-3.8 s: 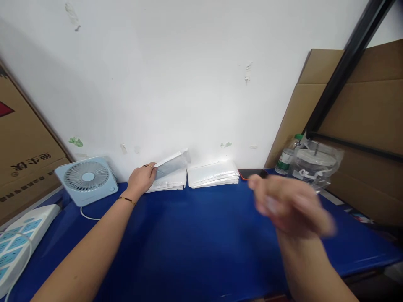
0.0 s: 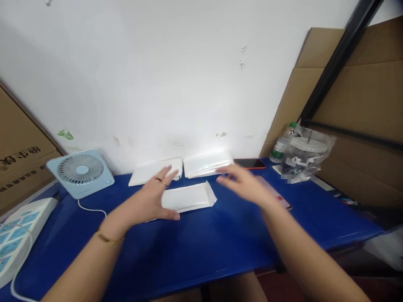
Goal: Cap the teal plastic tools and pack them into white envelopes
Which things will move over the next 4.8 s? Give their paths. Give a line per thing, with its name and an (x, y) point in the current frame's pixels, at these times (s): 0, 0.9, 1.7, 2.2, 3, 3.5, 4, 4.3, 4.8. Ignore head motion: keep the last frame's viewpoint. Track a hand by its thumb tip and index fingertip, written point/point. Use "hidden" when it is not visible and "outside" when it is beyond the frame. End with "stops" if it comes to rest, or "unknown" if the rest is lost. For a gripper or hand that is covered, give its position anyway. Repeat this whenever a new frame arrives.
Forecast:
white padded envelope: (184, 200) (195, 178) (160, 175) (141, 162) (147, 192) (139, 196) (134, 200) (128, 203) (128, 203)
left hand: (177, 208)/(176, 175) (187, 185)/(193, 172) (151, 190)/(168, 172) (131, 169)/(146, 156) (134, 206)/(141, 181) (191, 205)/(193, 196) (173, 199)/(179, 192) (185, 205)/(177, 208) (197, 194)/(197, 197)
right hand: (220, 182)/(218, 174) (216, 179)/(207, 180) (218, 179)/(220, 187) (211, 184)/(215, 186) (202, 195)/(202, 194) (218, 218)/(213, 199) (219, 223)/(207, 198) (211, 192)/(208, 189) (207, 193)/(205, 192)

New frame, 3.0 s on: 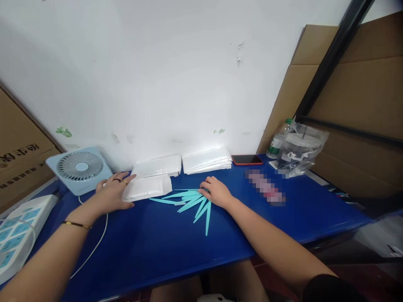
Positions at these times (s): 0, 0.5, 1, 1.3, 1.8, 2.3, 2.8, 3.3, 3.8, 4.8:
white padded envelope: (147, 187) (139, 191) (135, 195) (129, 198) stops
left hand: (135, 201)/(140, 177) (190, 199)/(192, 191) (172, 194)/(178, 187) (184, 199)/(176, 202) (196, 188)/(196, 191) (194, 190)/(193, 187) (190, 192)/(190, 195) (192, 193)/(190, 191) (195, 195)/(192, 200) (191, 191)/(189, 191)
right hand: (201, 190)/(201, 188) (216, 210)/(211, 193) (217, 215)/(205, 192) (209, 186)/(207, 183) (205, 186)/(203, 186) (211, 183)/(211, 182) (210, 191)/(210, 190) (217, 187)/(217, 187) (214, 191)/(214, 191) (213, 189)/(214, 190)

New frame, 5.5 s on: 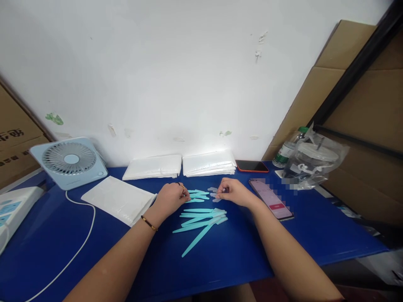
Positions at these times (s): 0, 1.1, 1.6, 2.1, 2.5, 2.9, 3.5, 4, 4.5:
teal plastic tool: (195, 226) (195, 226) (195, 226) (195, 226) (195, 226) (195, 226) (195, 226) (195, 226) (202, 211)
teal plastic tool: hidden hidden (204, 224) (204, 224) (204, 224) (204, 224) (201, 211) (194, 201) hidden
teal plastic tool: hidden hidden (202, 212) (202, 212) (203, 211) (195, 199) hidden hidden hidden
left hand: (192, 200)/(188, 201) (201, 220)/(196, 216) (193, 206)/(189, 200) (192, 201)/(188, 202) (198, 211)/(195, 211) (192, 205)/(189, 200) (197, 210)/(193, 212) (191, 203)/(187, 200) (202, 219)/(198, 218)
right hand: (215, 198)/(219, 197) (218, 219)/(218, 214) (220, 198)/(221, 197) (219, 202)/(221, 202) (217, 216)/(218, 211) (220, 199)/(222, 197) (216, 216)/(216, 213) (219, 199)/(220, 199) (212, 221)/(211, 215)

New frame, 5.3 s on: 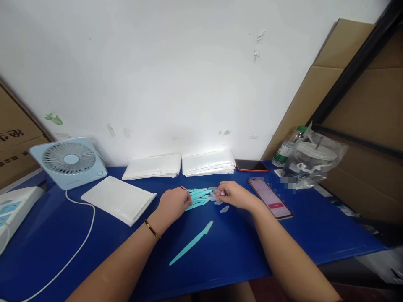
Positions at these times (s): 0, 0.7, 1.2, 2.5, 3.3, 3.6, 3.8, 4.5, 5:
teal plastic tool: (191, 243) (198, 214) (194, 215) (195, 212) (195, 211) (192, 206) (190, 206) (195, 206) (200, 224)
clear plastic cap: hidden hidden (216, 214) (216, 214) (216, 214) (216, 217) (212, 212) (210, 206) (214, 229)
left hand: (191, 203)/(189, 202) (195, 213)/(193, 216) (197, 208)/(194, 205) (191, 211)/(190, 205) (189, 208)/(186, 214) (188, 200)/(188, 206) (186, 201)/(185, 206) (189, 207)/(188, 212) (189, 208)/(191, 206)
right hand: (219, 199)/(219, 200) (211, 214)/(212, 214) (258, 172)/(246, 159) (255, 168)/(248, 153) (248, 167)/(243, 160) (217, 214)/(218, 211) (216, 213)/(215, 212) (209, 208)/(208, 207) (227, 209)/(226, 206)

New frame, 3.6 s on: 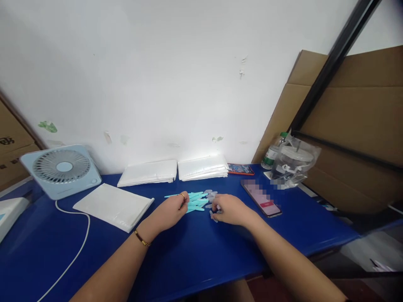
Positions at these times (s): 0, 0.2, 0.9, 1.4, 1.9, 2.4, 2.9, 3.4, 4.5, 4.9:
teal plastic tool: (191, 207) (189, 208) (194, 207) (199, 224) stops
teal plastic tool: hidden hidden hidden hidden hidden hidden (194, 206) (196, 205) (199, 214) (195, 218)
clear plastic cap: (213, 217) (210, 213) (208, 206) (213, 227) stops
clear plastic cap: hidden hidden hidden (220, 210) (213, 205) (214, 202) (210, 200) (210, 203) (209, 212) (208, 217)
left hand: (187, 202)/(187, 208) (185, 203)/(184, 208) (187, 209)/(187, 214) (187, 210)/(189, 208) (186, 209)/(189, 203) (188, 203)/(187, 207) (190, 203)/(187, 210) (191, 205)/(191, 209) (196, 211)/(196, 216) (191, 211)/(190, 211)
right hand: (215, 215)/(215, 212) (213, 214)/(212, 213) (206, 209)/(206, 209) (224, 209)/(222, 207) (215, 208)/(215, 208) (214, 204)/(214, 204) (213, 202)/(212, 198) (211, 200)/(211, 202) (211, 203)/(210, 203) (215, 207)/(215, 209)

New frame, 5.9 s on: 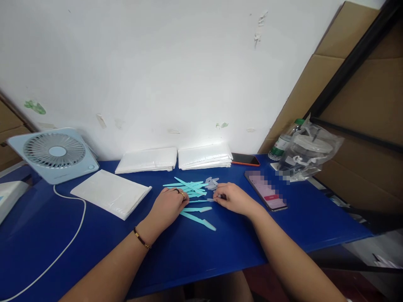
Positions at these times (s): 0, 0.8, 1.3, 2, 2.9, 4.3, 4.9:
left hand: (189, 199)/(187, 204) (188, 189)/(189, 191) (182, 183)/(182, 186) (184, 188)/(185, 188) (189, 201)/(189, 200) (187, 196)/(185, 199) (189, 196)/(186, 201)
right hand: (217, 198)/(215, 202) (221, 194)/(219, 195) (217, 184)/(211, 182) (208, 188)/(203, 188) (224, 183)/(222, 184) (216, 187)/(218, 184) (210, 195)/(208, 197)

